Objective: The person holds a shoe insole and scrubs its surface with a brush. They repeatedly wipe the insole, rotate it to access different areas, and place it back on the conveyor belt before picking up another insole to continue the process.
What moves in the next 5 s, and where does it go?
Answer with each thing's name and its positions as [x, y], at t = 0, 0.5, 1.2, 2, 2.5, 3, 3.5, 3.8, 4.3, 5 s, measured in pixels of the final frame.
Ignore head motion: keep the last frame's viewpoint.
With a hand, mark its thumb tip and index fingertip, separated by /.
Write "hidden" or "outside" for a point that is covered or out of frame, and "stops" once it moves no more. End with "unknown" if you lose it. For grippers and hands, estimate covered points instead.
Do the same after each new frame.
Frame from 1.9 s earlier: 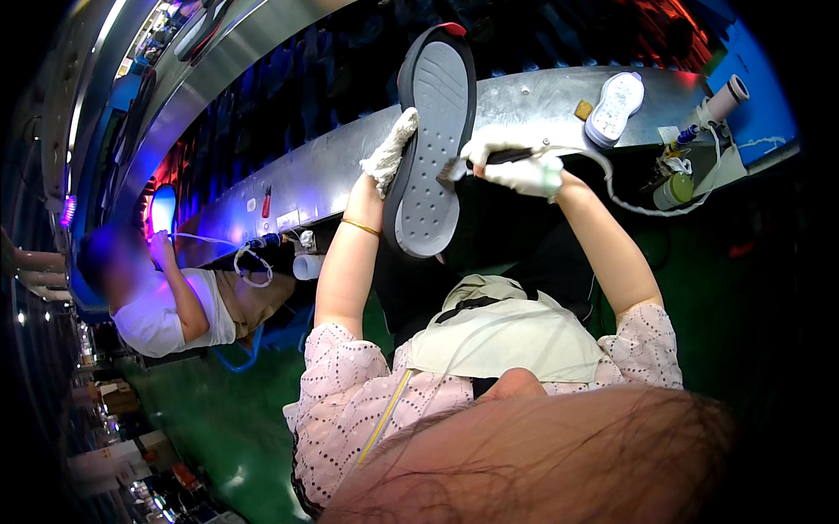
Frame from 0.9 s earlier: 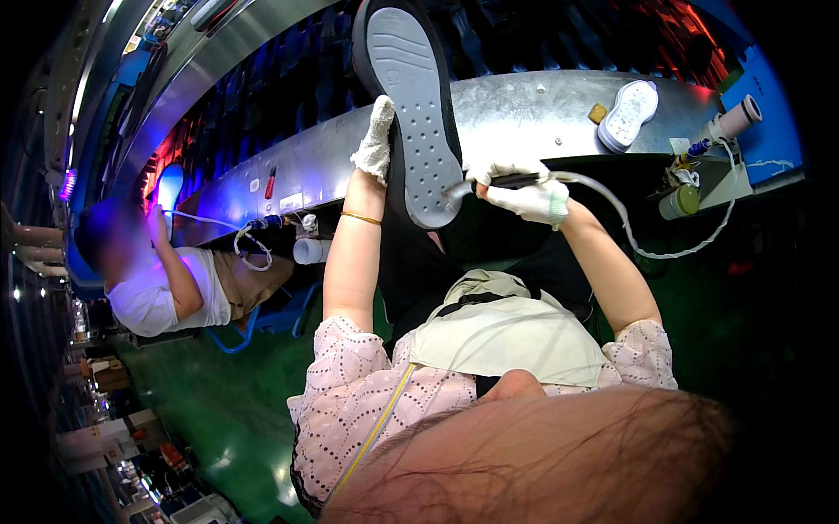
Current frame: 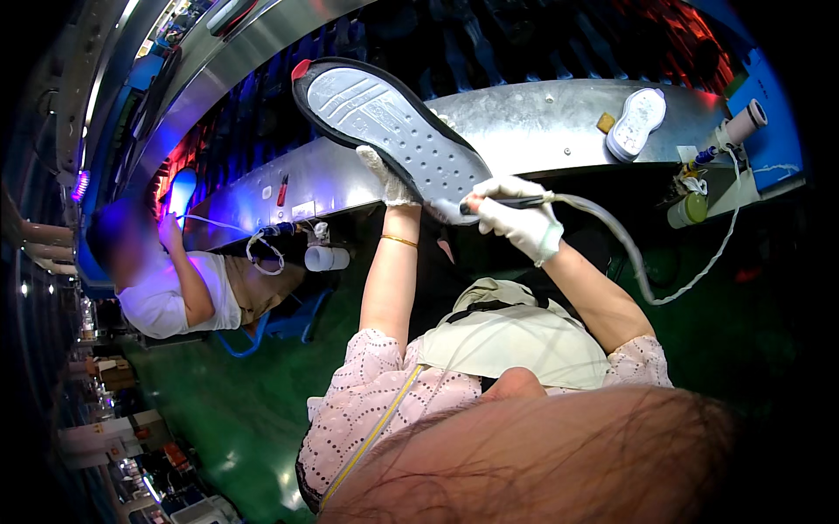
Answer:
grey and black shoe sole with red tip: [393, 138] [401, 130] [393, 145] [400, 125] [449, 139] [410, 116] [417, 182] [447, 211] [478, 200] [451, 179]
brush with attached hose: [498, 203] [468, 206] [487, 232] [517, 206] [506, 201] [528, 160] [514, 169] [511, 170] [499, 173] [481, 230]
left hand: [359, 152]/[393, 117] [366, 156]/[414, 115] [354, 165]/[416, 112] [361, 142]/[415, 112] [438, 111]/[462, 116] [378, 119]/[415, 109] [397, 181]/[437, 163] [411, 176]/[468, 179] [433, 178]/[472, 164] [407, 171]/[445, 151]
right hand: [472, 203]/[471, 197] [452, 199]/[454, 193] [470, 233]/[470, 225] [511, 222]/[506, 215] [500, 220]/[497, 215] [519, 174]/[518, 164] [510, 169]/[509, 161] [502, 168]/[503, 162] [480, 172]/[479, 163] [473, 231]/[467, 215]

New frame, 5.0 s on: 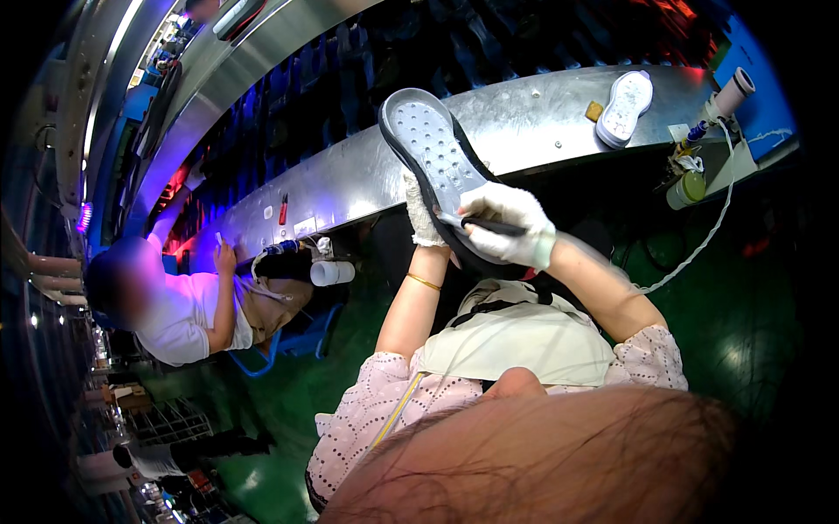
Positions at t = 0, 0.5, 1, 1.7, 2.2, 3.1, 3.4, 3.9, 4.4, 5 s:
grey and black shoe sole with red tip: [448, 181] [458, 196] [469, 211] [453, 199] [432, 155] [434, 144] [452, 173] [454, 142] [445, 134] [434, 124]
brush with attached hose: [482, 225] [495, 202] [519, 214] [496, 202] [474, 195] [495, 194] [486, 227] [467, 189] [473, 218] [476, 220]
left hand: [404, 177]/[440, 155] [413, 180]/[441, 162] [415, 209]/[459, 192] [407, 224]/[444, 198] [418, 197]/[429, 171] [380, 184]/[421, 151] [414, 196]/[444, 169] [408, 189]/[432, 166] [391, 184]/[431, 154] [381, 182]/[417, 151]
right hand: [474, 227]/[467, 211] [484, 204]/[482, 196] [509, 214]/[510, 206] [484, 202]/[485, 194] [458, 197]/[460, 193] [484, 192]/[484, 188] [474, 226]/[476, 223] [449, 187]/[454, 179] [457, 218]/[460, 210] [464, 218]/[466, 216]

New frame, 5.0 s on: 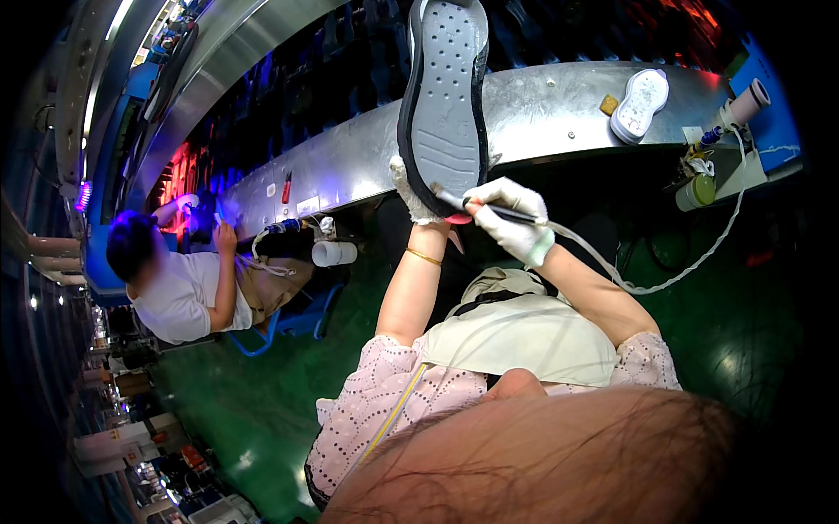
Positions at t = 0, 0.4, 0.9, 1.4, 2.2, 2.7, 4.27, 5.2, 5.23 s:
grey and black shoe sole with red tip: [444, 107] [445, 106] [450, 102] [465, 106] [492, 159] [494, 164] [478, 134] stops
brush with attached hose: [485, 208] [483, 214] [493, 205] [496, 196] [508, 189] [520, 168] [519, 140] [560, 97] [562, 96]
left hand: [387, 165]/[426, 134] [387, 162]/[426, 131] [386, 157]/[426, 127] [386, 146]/[430, 121] [440, 136]/[470, 133] [447, 139]/[480, 142] [441, 172]/[476, 138] [420, 176]/[473, 138] [420, 176]/[472, 137]
right hand: [472, 206]/[474, 203] [468, 212]/[472, 211] [484, 195]/[482, 199] [492, 195]/[490, 191] [502, 208]/[496, 200] [518, 182]/[513, 175] [501, 132]/[504, 133] [548, 102]/[550, 96] [548, 108]/[549, 101]

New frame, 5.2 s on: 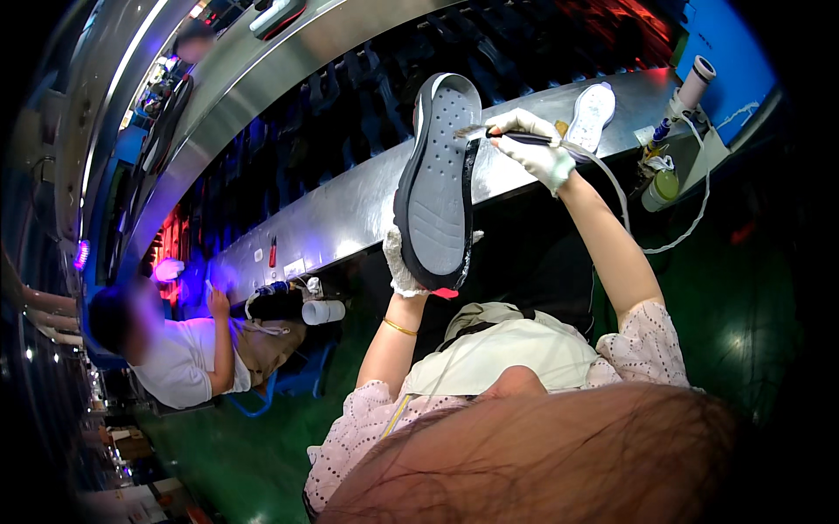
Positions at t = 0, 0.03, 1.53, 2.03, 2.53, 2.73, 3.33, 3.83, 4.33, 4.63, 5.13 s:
grey and black shoe sole with red tip: [439, 183] [441, 182] [438, 184] [427, 177] [471, 187] [450, 95] [177, 112] stops
brush with attached hose: [505, 135] [507, 134] [493, 167] [469, 205] [485, 165] [622, 130] [549, 167] [529, 179] [544, 190] [520, 176] [432, 171]
grey and black shoe sole with red tip: [278, 16] [278, 16] [278, 16] [278, 16] [278, 16] [278, 16] outside [278, 47] [353, 64] [389, 182] [434, 228]
left hand: [388, 227]/[433, 187] [388, 227]/[432, 186] [402, 220]/[436, 189] [382, 222]/[426, 184] [428, 222]/[460, 192] [365, 117]/[440, 82] [323, 6]/outside [287, 74]/[262, 80] [367, 77]/[359, 69] [349, 185]/[386, 150] [383, 221]/[427, 191]
right hand: [495, 142]/[496, 136] [496, 147]/[496, 141] [481, 166]/[484, 160] [464, 202]/[460, 191] [513, 171]/[504, 152] [642, 152]/[631, 128] [544, 175]/[550, 162] [527, 188]/[530, 174] [539, 194]/[542, 178] [522, 172]/[522, 162] [428, 180]/[424, 169]

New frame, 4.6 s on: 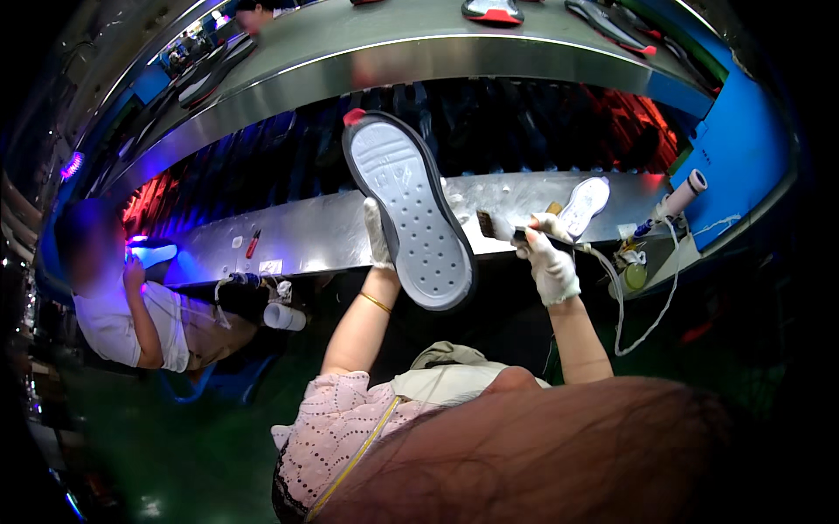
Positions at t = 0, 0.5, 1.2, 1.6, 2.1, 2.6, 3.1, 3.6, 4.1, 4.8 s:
brush with attached hose: [524, 236] [452, 211] [459, 254] [472, 208] [455, 220] [436, 262] [446, 269] [465, 285] [469, 276] [460, 280]
grey and black shoe sole with red tip: [409, 210] [438, 261] [429, 259] [449, 257] [449, 267] [441, 263] [430, 261] [429, 261] [424, 241] [400, 211]
left hand: [368, 201]/[407, 182] [389, 244]/[433, 230] [367, 228]/[410, 211] [390, 247]/[432, 225] [397, 262]/[437, 240] [383, 258]/[423, 237] [369, 249]/[408, 231] [370, 254]/[415, 234] [379, 250]/[424, 231] [353, 236]/[407, 192]
right hand: [528, 233]/[529, 225] [445, 219]/[446, 208] [460, 262]/[458, 253] [460, 213]/[464, 204] [436, 223]/[440, 211] [429, 260]/[429, 248] [439, 274]/[439, 264] [456, 287]/[460, 279] [456, 277]/[460, 272] [450, 286]/[452, 280]

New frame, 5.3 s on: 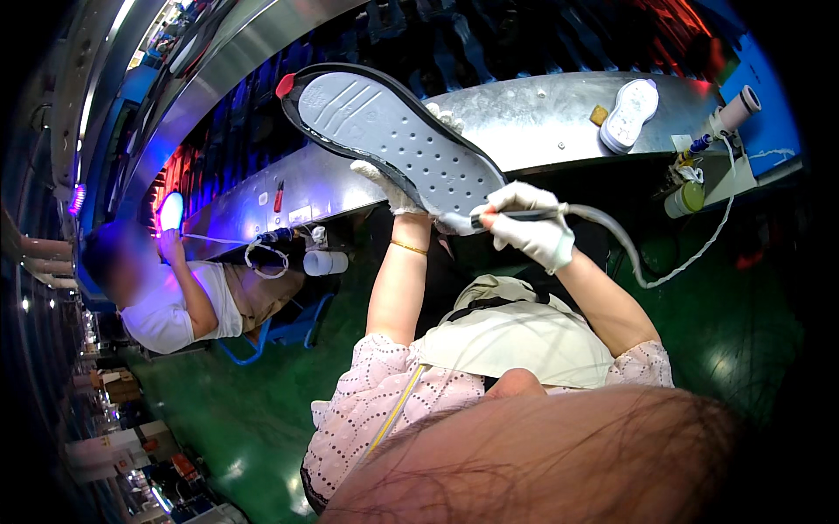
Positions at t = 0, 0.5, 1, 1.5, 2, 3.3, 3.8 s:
brush with attached hose: [498, 219] [505, 207] [505, 209] [507, 215] [510, 200] [518, 156] [524, 161]
grey and black shoe sole with red tip: [393, 141] [400, 140] [396, 130] [401, 123] [437, 118] [461, 142] [446, 140]
left hand: [353, 174]/[414, 109] [359, 168]/[422, 110] [351, 163]/[418, 96] [350, 148]/[441, 94] [391, 110]/[442, 98] [447, 115]/[467, 122] [432, 107]/[454, 116]
right hand: [485, 223]/[485, 213] [487, 211]/[492, 202] [494, 211]/[497, 204] [494, 220]/[495, 212] [505, 219]/[502, 211] [516, 174]/[514, 171] [518, 177]/[515, 172]

